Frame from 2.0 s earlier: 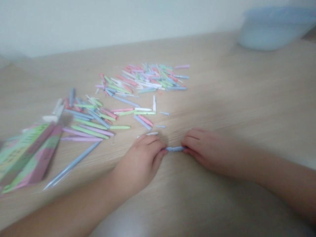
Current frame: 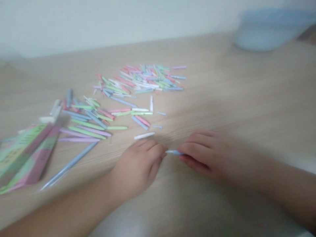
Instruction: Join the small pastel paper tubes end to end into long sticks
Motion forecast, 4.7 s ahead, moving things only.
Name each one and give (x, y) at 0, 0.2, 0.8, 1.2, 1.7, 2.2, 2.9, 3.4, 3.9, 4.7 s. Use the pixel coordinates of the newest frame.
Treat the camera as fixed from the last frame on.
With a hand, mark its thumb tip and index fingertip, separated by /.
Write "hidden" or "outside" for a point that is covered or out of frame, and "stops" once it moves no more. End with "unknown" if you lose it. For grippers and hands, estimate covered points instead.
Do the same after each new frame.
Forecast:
blue tapered pen barrel: (178, 153) (182, 152) (209, 144) (205, 154) (199, 174) (206, 179) (187, 181) (197, 162) (171, 129) (137, 126)
thin white pen refill: (169, 151) (170, 151) (173, 148) (172, 155) (163, 166) (167, 165) (163, 176) (163, 179) (174, 187) (187, 182)
pile of pastel pen parts: (143, 79) (143, 79) (143, 79) (143, 79) (143, 79) (143, 79) (143, 79) (143, 79) (143, 79) (137, 80)
left hand: (163, 154)/(166, 155) (162, 153)/(165, 154) (160, 153)/(164, 155) (161, 156)/(158, 166) (174, 171)/(150, 173) (170, 166)/(154, 174) (180, 188)/(151, 179) (173, 180)/(149, 183) (182, 190)/(160, 188) (189, 189)/(172, 181)
right hand: (182, 159)/(182, 160) (187, 158)/(186, 158) (201, 149)/(201, 147) (197, 163)/(197, 158) (191, 182)/(195, 180) (194, 183)/(196, 185) (194, 192)/(195, 194) (201, 169)/(201, 167) (173, 133)/(171, 129) (131, 94)/(130, 95)

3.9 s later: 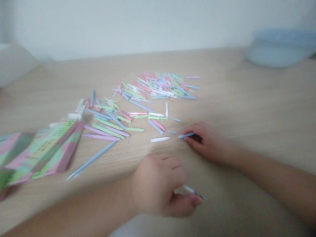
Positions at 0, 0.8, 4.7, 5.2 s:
blue tapered pen barrel: (187, 135) (155, 129) stops
thin white pen refill: (192, 191) (200, 189) hidden hidden
pile of pastel pen parts: (158, 88) (154, 87) (150, 100) (150, 100)
left hand: (201, 195)/(177, 191) (202, 196)/(185, 187) (200, 182)/(186, 180) (196, 189)/(190, 186)
right hand: (187, 139)/(184, 135) (148, 99)/(145, 99) (147, 100)/(140, 97) (153, 94)/(153, 95)

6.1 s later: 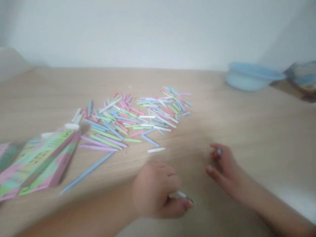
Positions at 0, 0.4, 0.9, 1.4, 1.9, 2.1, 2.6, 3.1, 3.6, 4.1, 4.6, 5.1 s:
blue pen upper barrel with clip: hidden hidden hidden hidden hidden hidden hidden hidden (177, 172) (172, 173) (168, 170) (165, 170)
thin white pen refill: (184, 196) (187, 205) (186, 199) (178, 178) (173, 173) (173, 172) (173, 172) hidden hidden hidden hidden hidden
blue tapered pen barrel: hidden hidden hidden (192, 146) (198, 162) (196, 169) (195, 171) (188, 171) (182, 172) (179, 173) (180, 172) (176, 169)
left hand: (194, 202)/(171, 197) (197, 212)/(172, 204) (196, 206)/(173, 199) (182, 180)/(166, 183) (177, 174)/(162, 180) (178, 175)/(162, 180) (178, 174)/(162, 181) (167, 184)/(182, 168) (170, 175)/(185, 160) (164, 182)/(183, 164) (159, 172)/(169, 166) (162, 166)/(162, 156)
right hand: (204, 163)/(208, 145) (175, 148)/(173, 135) (149, 116)/(151, 108) (191, 143)/(187, 146) (197, 164)/(196, 164) (195, 172)/(195, 172) (196, 176)/(196, 176) (186, 176)/(184, 178) (187, 176)/(182, 177) (181, 177)/(178, 180) (180, 176)/(176, 177) (175, 173)/(174, 172)

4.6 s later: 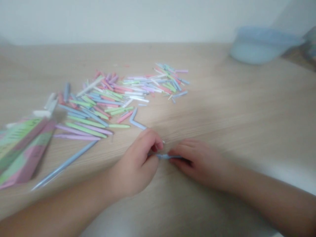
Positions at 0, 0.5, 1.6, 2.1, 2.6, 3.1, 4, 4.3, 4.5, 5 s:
blue pen upper barrel with clip: (160, 156) (154, 157) (169, 152) (171, 155) (171, 158) (171, 158) (159, 160) (158, 159) (158, 160) hidden
blue tapered pen barrel: (174, 157) (170, 154) (186, 152) (191, 153) (186, 159) (184, 158) (191, 154) (201, 151) (208, 150) (201, 136)
white tapered pen barrel: (147, 141) (147, 141) (147, 141) (147, 141) (147, 141) (147, 141) (147, 141) (147, 141) (147, 141) (155, 138)
left hand: (150, 158)/(160, 151) (152, 153)/(151, 142) (169, 156)/(164, 161) (169, 159)/(167, 162) (168, 162)/(170, 163) (168, 162)/(168, 165) (168, 158)/(159, 168) (168, 158)/(158, 169) (167, 158)/(158, 168) (164, 157)/(159, 159)
right hand: (174, 161)/(170, 163) (169, 159)/(168, 157) (178, 157)/(181, 155) (187, 157)/(181, 152) (187, 161)/(199, 174) (188, 160)/(196, 173) (195, 155)/(190, 156) (203, 146)/(195, 144) (209, 141)/(199, 138) (194, 136)/(192, 133)

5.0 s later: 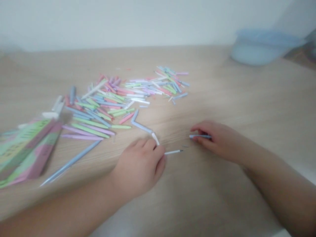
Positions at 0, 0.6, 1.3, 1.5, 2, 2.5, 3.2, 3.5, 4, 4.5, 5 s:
blue pen upper barrel with clip: hidden hidden (157, 187) (152, 188) (142, 190) (154, 179) (168, 166) (165, 157) (174, 154) (181, 152) (178, 144)
thin white pen refill: (173, 152) (173, 149) (190, 143) (186, 141) (181, 139) (182, 129) (178, 124) (178, 124) (180, 128) stops
blue tapered pen barrel: (200, 136) (193, 139) (192, 141) stops
white tapered pen barrel: (155, 138) (170, 130) stops
left hand: (164, 157)/(159, 159) (164, 155)/(158, 159) (160, 165)/(155, 175) (161, 159)/(156, 169) (157, 140)/(157, 147) (138, 194)/(149, 180) (178, 185)/(169, 161) (162, 157)/(163, 149) (171, 164)/(171, 151) (163, 150)/(165, 138) (168, 167)/(175, 146)
right hand: (193, 137)/(191, 133) (190, 141)/(185, 136) (202, 140)/(203, 145) (200, 139)/(200, 144) (195, 138)/(195, 143) (196, 130)/(196, 137) (187, 126)/(187, 128) (188, 125)/(186, 123) (170, 167)/(166, 165) (180, 159)/(178, 158) (177, 140)/(178, 132)

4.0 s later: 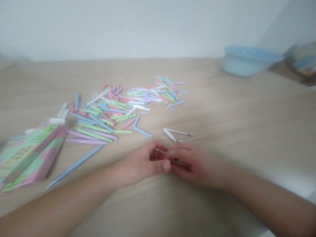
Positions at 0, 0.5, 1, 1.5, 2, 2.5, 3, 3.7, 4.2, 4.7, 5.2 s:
blue pen upper barrel with clip: (173, 156) (179, 154) (176, 147) (169, 153) (160, 147) (160, 146) (172, 146) (152, 165) (161, 166) (162, 167) (163, 166)
small blue pen plunger: hidden hidden hidden hidden hidden (173, 151) (174, 151) (176, 168) (175, 167) stops
left hand: (170, 164)/(170, 154) (163, 152)/(164, 142) (168, 169)/(173, 149) (164, 161)/(170, 155) (155, 148)/(156, 145) (151, 144)/(154, 142) (160, 151)/(160, 148) (161, 160)/(164, 157) (161, 163)/(167, 156) stops
right hand: (169, 168)/(166, 167) (178, 161)/(176, 160) (175, 143)/(176, 136) (172, 151)/(174, 152) (174, 150)/(172, 151) (174, 151)/(173, 151) (174, 150)/(175, 151) (184, 173)/(181, 173) (185, 174)/(179, 172) (184, 173)/(178, 172) (184, 170)/(179, 171)

